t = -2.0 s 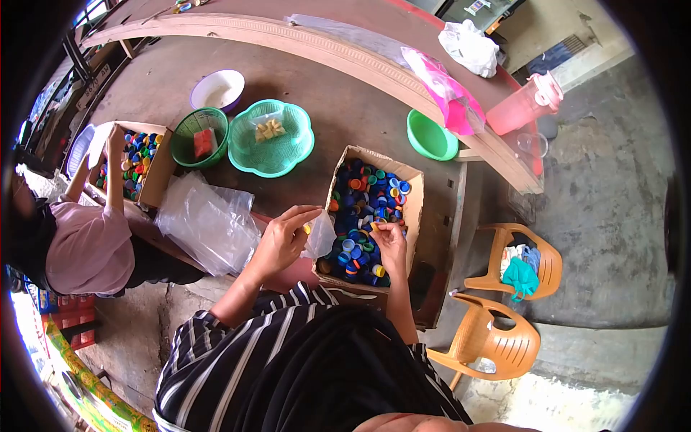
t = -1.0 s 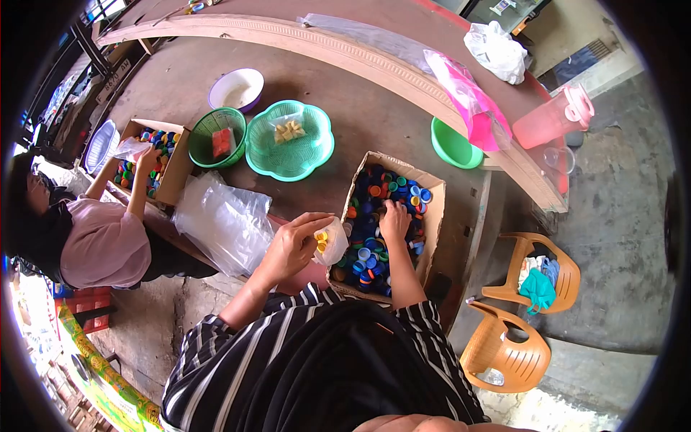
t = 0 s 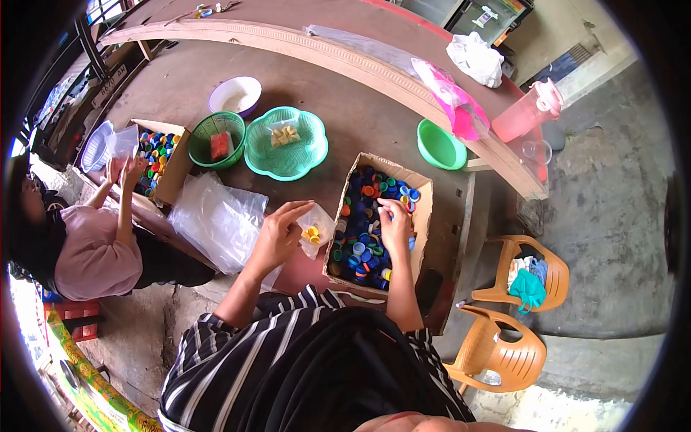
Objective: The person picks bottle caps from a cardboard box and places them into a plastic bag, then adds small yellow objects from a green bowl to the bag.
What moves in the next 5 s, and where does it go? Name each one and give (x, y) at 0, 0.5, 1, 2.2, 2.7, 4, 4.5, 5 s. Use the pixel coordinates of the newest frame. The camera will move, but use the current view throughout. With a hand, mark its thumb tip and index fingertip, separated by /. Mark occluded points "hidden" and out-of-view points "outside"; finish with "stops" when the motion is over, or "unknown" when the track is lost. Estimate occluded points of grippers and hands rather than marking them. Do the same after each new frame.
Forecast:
clear plastic bag of yellow caps: (313, 231) (278, 231) (312, 224) (387, 222) (365, 267) (351, 269) stops
left hand: (294, 227)/(312, 203) (241, 224)/(257, 204) (298, 215)/(315, 195) (362, 267)/(374, 243) (354, 268)/(364, 261) (328, 292)/(321, 278) (326, 299)/(333, 285) (337, 273)/(334, 262)
right hand: (380, 208)/(380, 200) (373, 215)/(372, 213) (322, 231)/(312, 209) (373, 247)/(381, 228) (369, 282)/(376, 266) (354, 308)/(371, 286) (359, 305)/(358, 289) (365, 283)/(368, 282)

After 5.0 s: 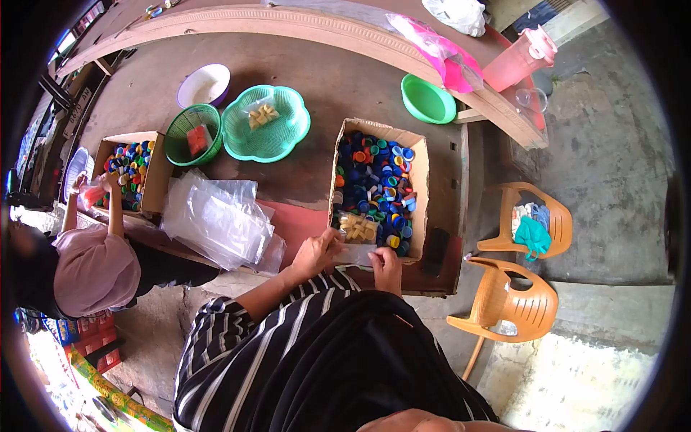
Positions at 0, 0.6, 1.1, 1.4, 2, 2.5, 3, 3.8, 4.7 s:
clear plastic bag of yellow caps: (356, 238) (358, 236) (362, 223) (366, 223) (365, 221) (366, 220) (295, 134) (242, 130) (247, 121)
left hand: (341, 249)/(336, 238) (347, 263)/(346, 248) (355, 222)/(356, 209) (362, 245)/(370, 213) (361, 237)/(365, 212) (366, 233)/(366, 211) (288, 130)/(289, 133) (248, 117)/(236, 116) (263, 138)/(256, 115)
right hand: (371, 254)/(375, 253) (368, 260)/(372, 253) (373, 224)/(375, 228) (374, 220)/(377, 223) (374, 219)/(376, 224) (378, 217)/(380, 217) (383, 223)/(392, 214) stops

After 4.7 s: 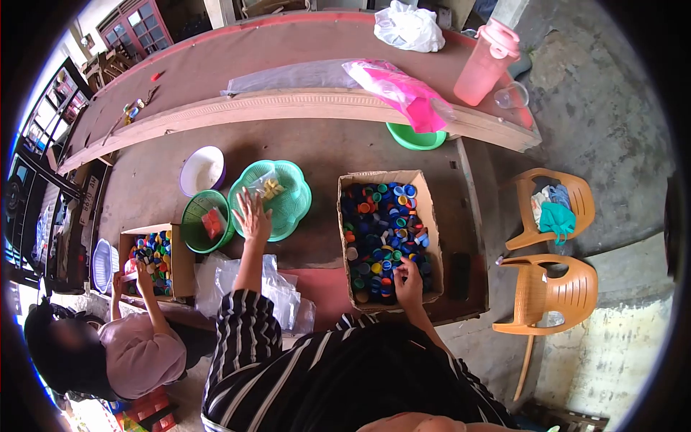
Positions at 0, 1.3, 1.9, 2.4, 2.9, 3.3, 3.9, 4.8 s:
clear plastic bag: hidden (292, 311) (290, 341) (325, 302) (318, 298) (300, 283) (305, 279) (312, 263)
left hand: (269, 212)/(256, 193) (283, 312)/(280, 302) (294, 337)/(294, 334) (320, 307)/(316, 307) (310, 288)/(321, 283) (291, 277)/(293, 261) (298, 277)/(296, 260) (304, 268)/(301, 245)
right hand: (395, 271)/(402, 259) (386, 326)/(385, 306) (370, 322)/(378, 302) (364, 301)/(364, 290) (339, 300)/(341, 286) (364, 292)/(364, 285) (376, 274)/(370, 273) (378, 249)/(374, 243)

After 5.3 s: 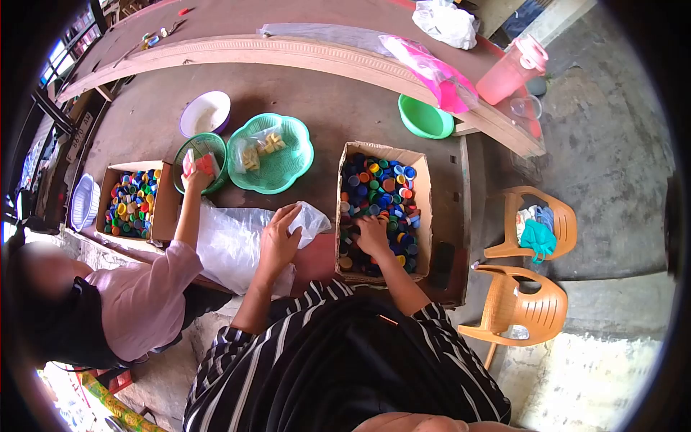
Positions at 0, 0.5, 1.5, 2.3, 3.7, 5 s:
clear plastic bag: (309, 224) (307, 220) (318, 207) (308, 222) (326, 226) (320, 195)
yellow bottle cap: hidden hidden (382, 224) (341, 242) hidden hidden
left hand: (298, 230)/(300, 206) (313, 238)/(298, 210) (362, 242)/(351, 203) (329, 245)/(343, 227) (328, 228)/(338, 208) outside
right hand: (352, 236)/(355, 222) (356, 248)/(365, 238) (382, 227)/(382, 226) (346, 256)/(347, 244) (377, 220)/(376, 215) (385, 248)/(386, 242)

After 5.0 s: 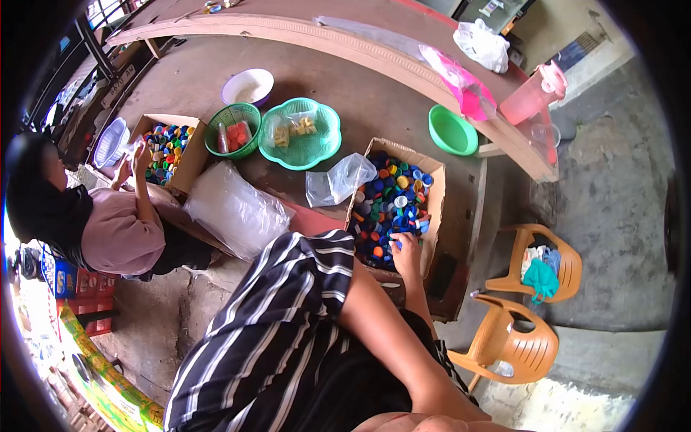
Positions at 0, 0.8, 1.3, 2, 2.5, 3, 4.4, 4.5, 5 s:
clear plastic bag: (339, 179) (339, 179) (339, 179) (347, 184) (346, 195) (339, 198) (342, 204) stops
yellow bottle cap: hidden hidden (406, 207) (402, 181) (354, 192) (348, 199) hidden hidden hidden
left hand: outside (458, 429)/(469, 411) (463, 230)/(472, 225) (350, 171)/(349, 164) (337, 197)/(349, 178) (327, 197)/(344, 175) (331, 197)/(344, 179) unknown
right hand: (390, 243)/(392, 237) (360, 244)/(363, 232) (408, 202)/(408, 194) (406, 184)/(408, 179) (366, 200)/(369, 184) (404, 213)/(409, 198) (408, 193)/(406, 196) (413, 191)/(412, 192) (403, 189)/(401, 184)

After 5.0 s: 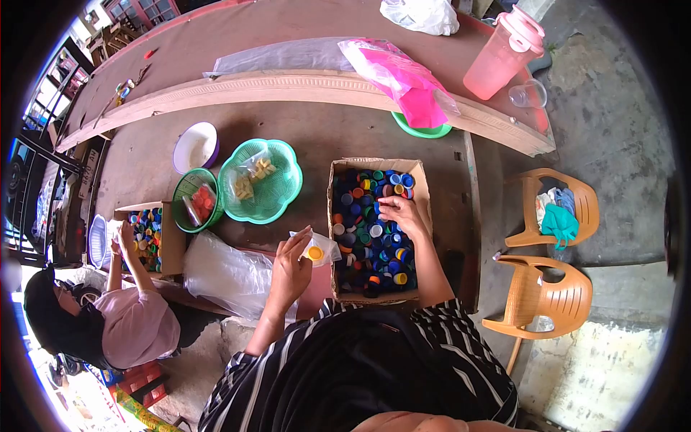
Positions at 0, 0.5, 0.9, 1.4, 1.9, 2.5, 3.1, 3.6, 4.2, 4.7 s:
clear plastic bag: (320, 248) (320, 247) (320, 244) (329, 245) (321, 245) (320, 265) (316, 284) (306, 286) (277, 314) (274, 315)
yellow bottle cap: hidden hidden hidden hidden (393, 191) (319, 271) hidden hidden hidden hidden
left hand: (301, 260)/(310, 235) (352, 269)/(341, 241) (350, 274)/(350, 253) (331, 260)/(339, 239) (315, 253)/(320, 231) (317, 273)/(321, 246) (305, 292)/(314, 262) (298, 292)/(301, 261) (278, 311)/(283, 285) (278, 310)/(286, 286)
right hand: (380, 207)/(378, 200) (354, 256)/(350, 248) (359, 263)/(355, 256) (396, 217)/(396, 215) (391, 193)/(394, 191) (325, 274)/(316, 256) (398, 259)/(401, 246) (370, 286)/(369, 281) (359, 286)/(360, 282) (375, 281)/(370, 276)

